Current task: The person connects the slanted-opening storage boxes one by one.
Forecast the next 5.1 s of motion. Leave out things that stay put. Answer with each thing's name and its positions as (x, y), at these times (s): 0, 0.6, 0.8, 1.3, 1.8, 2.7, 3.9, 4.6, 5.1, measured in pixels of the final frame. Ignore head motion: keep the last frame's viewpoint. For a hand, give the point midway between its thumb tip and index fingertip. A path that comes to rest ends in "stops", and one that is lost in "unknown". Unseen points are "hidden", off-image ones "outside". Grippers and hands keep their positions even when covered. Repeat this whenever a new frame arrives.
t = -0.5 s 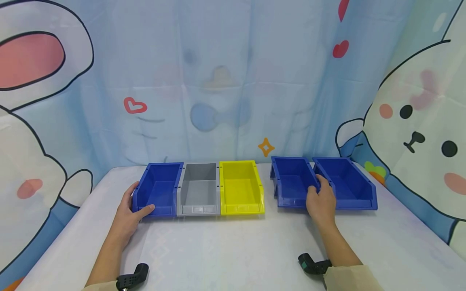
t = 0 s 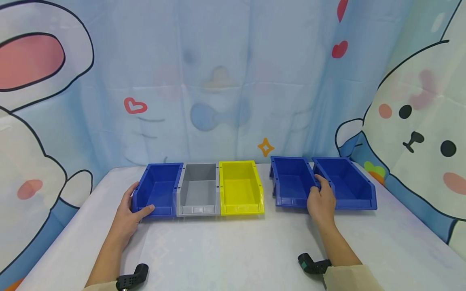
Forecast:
blue slanted-opening storage box: (294, 183) (293, 180) (292, 179) (291, 174) (289, 173) (284, 173) stops
right hand: (328, 179) (327, 179) (328, 178) (327, 175) (325, 174) (322, 173) (320, 174) (317, 169) (307, 168)

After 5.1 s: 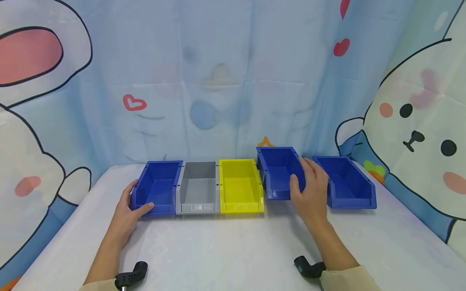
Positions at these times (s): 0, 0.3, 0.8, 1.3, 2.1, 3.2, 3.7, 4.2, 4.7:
right hand: (307, 167) (288, 171) (278, 178) (275, 179) (275, 179) (274, 184) stops

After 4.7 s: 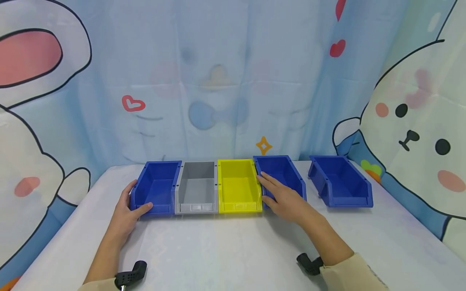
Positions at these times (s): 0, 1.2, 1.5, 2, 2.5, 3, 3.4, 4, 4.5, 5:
right hand: (272, 185) (272, 187) (273, 187) (281, 179) (308, 173) (325, 170) (333, 170) (353, 170) (374, 177) (376, 183)

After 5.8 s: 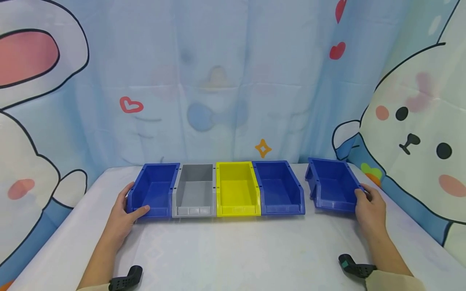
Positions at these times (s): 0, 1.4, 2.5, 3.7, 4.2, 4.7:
blue slanted-opening storage box: (336, 185) (332, 175) (323, 175) stops
right hand: (373, 185) (369, 177) (361, 175) (360, 172) stops

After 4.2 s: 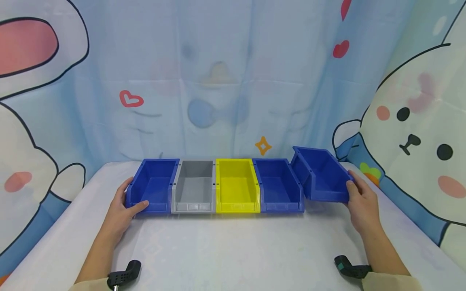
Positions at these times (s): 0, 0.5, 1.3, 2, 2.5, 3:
right hand: (359, 173) (357, 171) (334, 170) (318, 177) (315, 178) (312, 185)

